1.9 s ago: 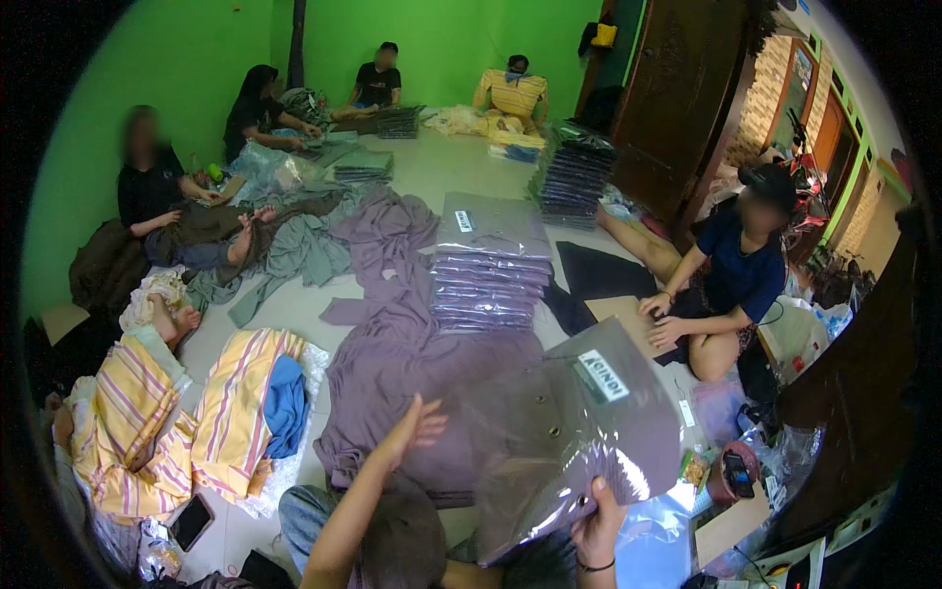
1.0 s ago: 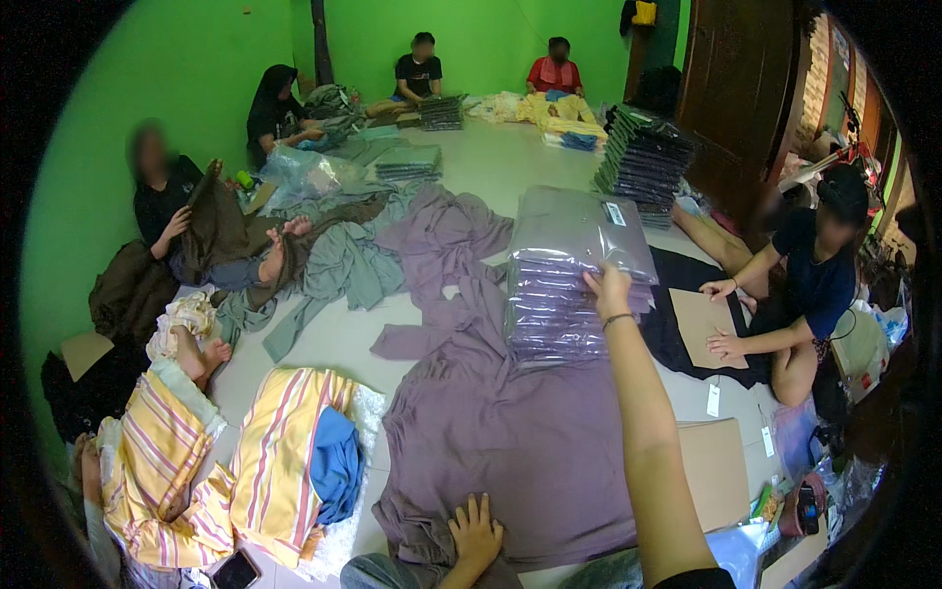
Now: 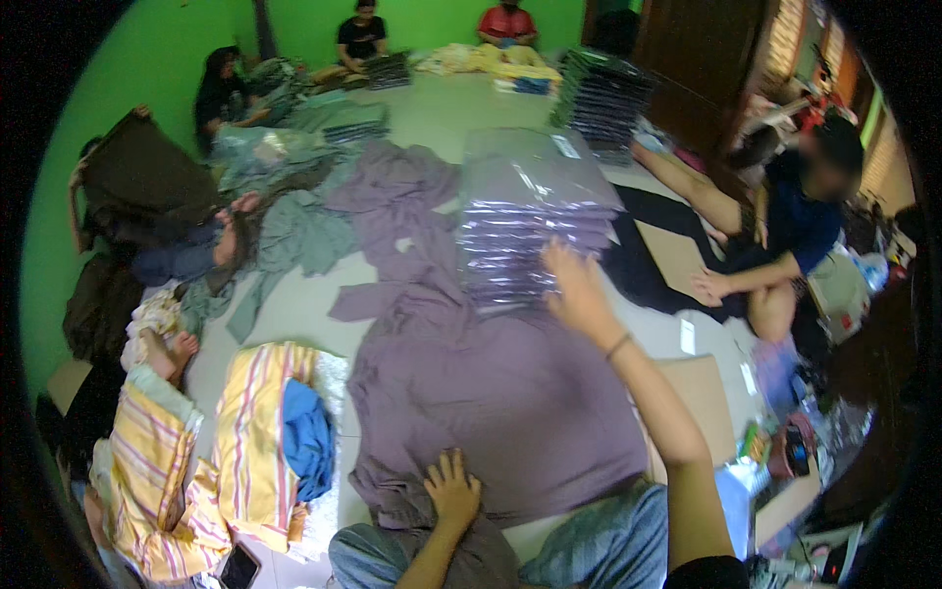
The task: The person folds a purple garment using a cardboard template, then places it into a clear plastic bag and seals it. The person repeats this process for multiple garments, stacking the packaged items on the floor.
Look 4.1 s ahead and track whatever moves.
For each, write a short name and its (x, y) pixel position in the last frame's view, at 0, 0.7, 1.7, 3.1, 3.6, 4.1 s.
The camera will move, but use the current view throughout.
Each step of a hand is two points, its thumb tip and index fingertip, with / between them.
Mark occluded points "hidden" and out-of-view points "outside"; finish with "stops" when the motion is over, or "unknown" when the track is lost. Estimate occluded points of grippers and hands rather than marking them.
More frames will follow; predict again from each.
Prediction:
brown cardboard sheet: (692, 409) (685, 415) (464, 429) (444, 423) stops
purple buttoned cardigan: (493, 412) (493, 412) (486, 413) (473, 424) stops
left hand: (472, 477)/(455, 451) (487, 535)/(476, 490) (399, 479)/(390, 486) (402, 489)/(401, 496) (418, 499)/(407, 499) (402, 518)/(395, 522)
right hand: (548, 297)/(549, 251) (640, 459)/(665, 435) (412, 452)/(412, 447) (430, 464)/(406, 420) (433, 464)/(405, 419) (446, 465)/(413, 419)

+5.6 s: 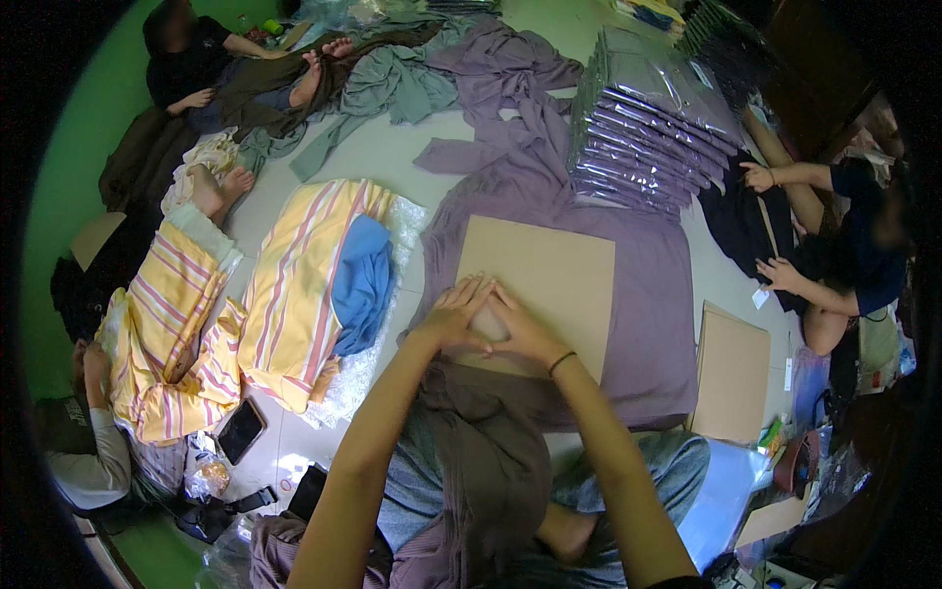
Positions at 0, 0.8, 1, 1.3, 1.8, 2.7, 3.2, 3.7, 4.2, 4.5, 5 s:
purple buttoned cardigan: (552, 314) (564, 326) (573, 335) (575, 330) (561, 319) (562, 316) (560, 315) (551, 317) (563, 316) stops
right hand: (484, 350)/(489, 289) (536, 546)/(515, 538) (574, 577)/(558, 575) (564, 525)/(546, 527) (592, 388)/(601, 366) (684, 357)/(694, 346) (538, 276)/(546, 251) (514, 192)/(514, 175) (693, 297)/(678, 299) (666, 285)/(674, 282) (682, 331)/(682, 323)

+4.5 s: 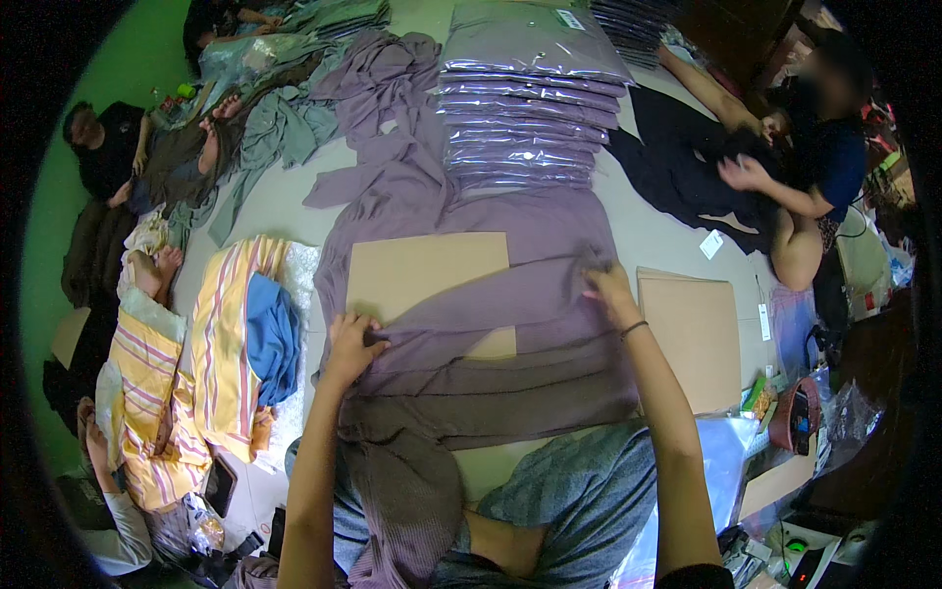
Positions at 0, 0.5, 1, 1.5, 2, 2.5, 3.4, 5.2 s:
purple buttoned cardigan: (475, 321) (479, 320) (480, 322) (477, 321) (474, 328) (472, 331) (446, 321) (479, 311)
left hand: (380, 340)/(374, 326) (365, 351)/(365, 339) (360, 352)/(367, 339) (421, 346)/(416, 316) (445, 308)/(423, 267) (453, 310)/(429, 269) unknown
right hand: (584, 262)/(599, 255) (618, 307)/(620, 297) (619, 328)/(636, 306) (569, 343)/(574, 309) (462, 216)/(465, 211) (440, 203)/(455, 192) (438, 136)/(425, 135) (624, 252)/(620, 243)

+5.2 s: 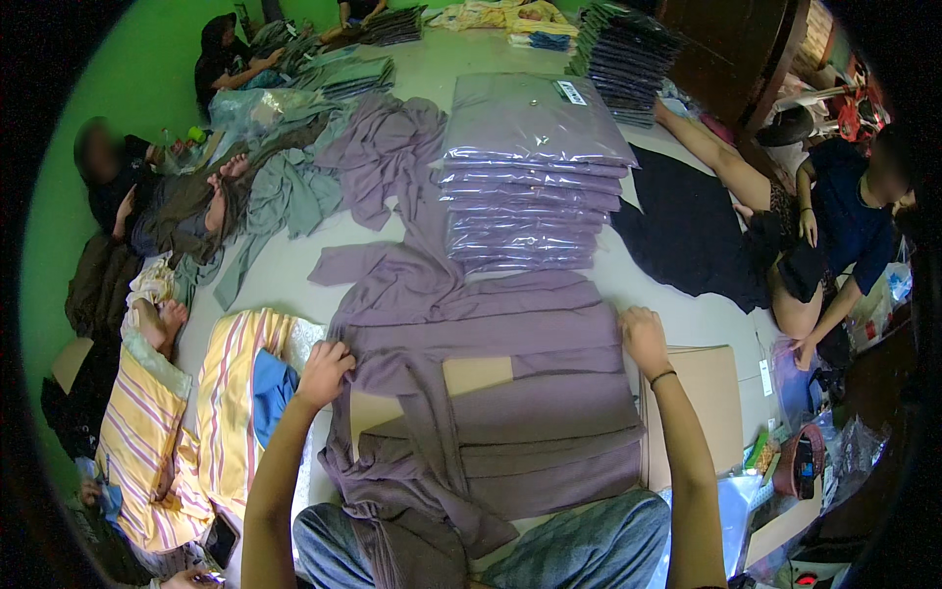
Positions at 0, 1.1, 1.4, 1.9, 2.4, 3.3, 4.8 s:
purple buttoned cardigan: (483, 395) (467, 410) (457, 440) (455, 449) (459, 437) (460, 450) (452, 438)
left hand: (340, 369)/(350, 362) (460, 531)/(460, 528) (466, 538)/(458, 524) (465, 549)/(457, 526) (501, 547)/(475, 517) (502, 542)/(497, 533) (456, 531)/(478, 519)
right hand: (625, 328)/(622, 319) (488, 542)/(493, 519) (490, 569)/(488, 560) (510, 564)/(525, 533) (536, 533)/(534, 518) (533, 546)/(538, 538) (510, 542)/(515, 529)

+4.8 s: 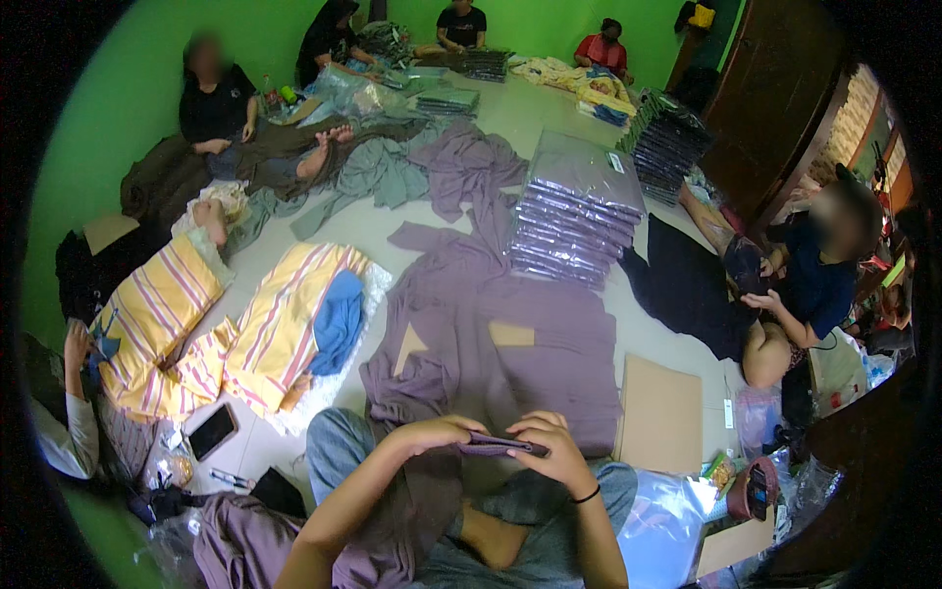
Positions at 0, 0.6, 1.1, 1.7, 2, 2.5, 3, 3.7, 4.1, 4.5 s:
purple buttoned cardigan: (492, 356) (495, 349) (491, 353) (488, 358) (495, 367) (496, 365) (465, 342) (457, 349) (468, 344) (467, 349)
left hand: (469, 443)/(486, 440) (457, 313)/(453, 307) (453, 298)/(442, 283) (488, 394)/(484, 361) (528, 453)/(542, 441) (602, 428)/(602, 421) (462, 400)/(464, 390) (433, 390)/(420, 378) (457, 334)/(462, 321) (443, 329)/(456, 321)
right hand: (516, 450)/(521, 439) (490, 295)/(491, 283) (483, 283)/(495, 266) (482, 300)/(490, 301) (583, 334)/(592, 323) (612, 326)/(617, 325) (475, 267)/(481, 263) (495, 326)/(489, 325) (452, 409)/(451, 401) (443, 366)/(449, 342)

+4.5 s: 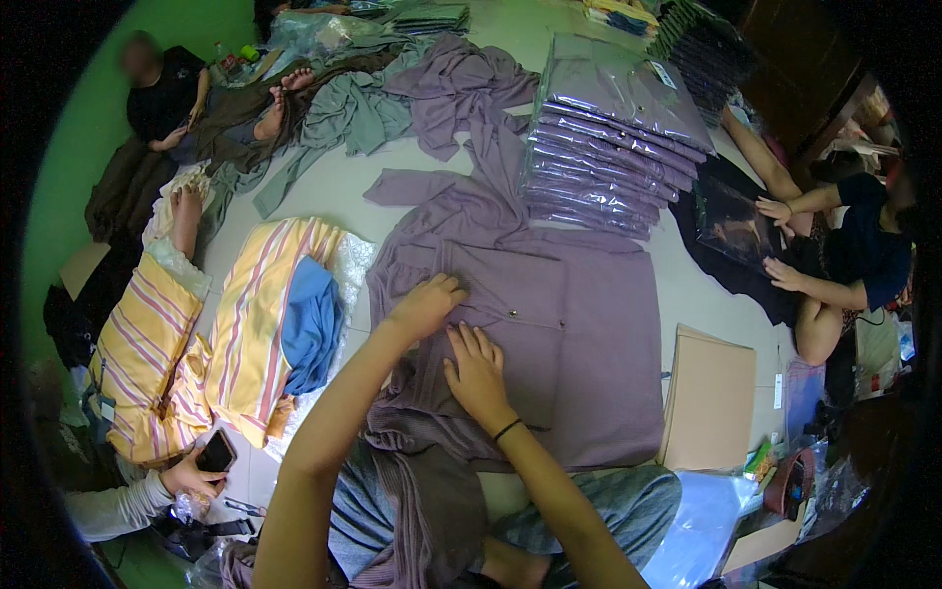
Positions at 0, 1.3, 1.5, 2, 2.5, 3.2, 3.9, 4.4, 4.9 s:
brown cardboard sheet: hidden (402, 347) (407, 366) hidden hidden hidden hidden hidden hidden
purple buttoned cardigan: (478, 334) (478, 338) (477, 334) (512, 363) (523, 374) (534, 386) (592, 475) (646, 486) (639, 469)
left hand: (445, 309)/(461, 295) (445, 282)/(450, 254) (438, 282)/(440, 256) (508, 419)/(509, 401) (494, 384)/(474, 343) (418, 376)/(412, 379) (534, 496)/(547, 485) unknown
right hand: (449, 361)/(454, 329) (452, 409)/(444, 416) (466, 408)/(467, 422) (530, 403)/(519, 391) (524, 408)/(531, 391) (551, 419)/(559, 388) (612, 531)/(604, 486) (646, 555)/(639, 503) (645, 534)/(632, 490)

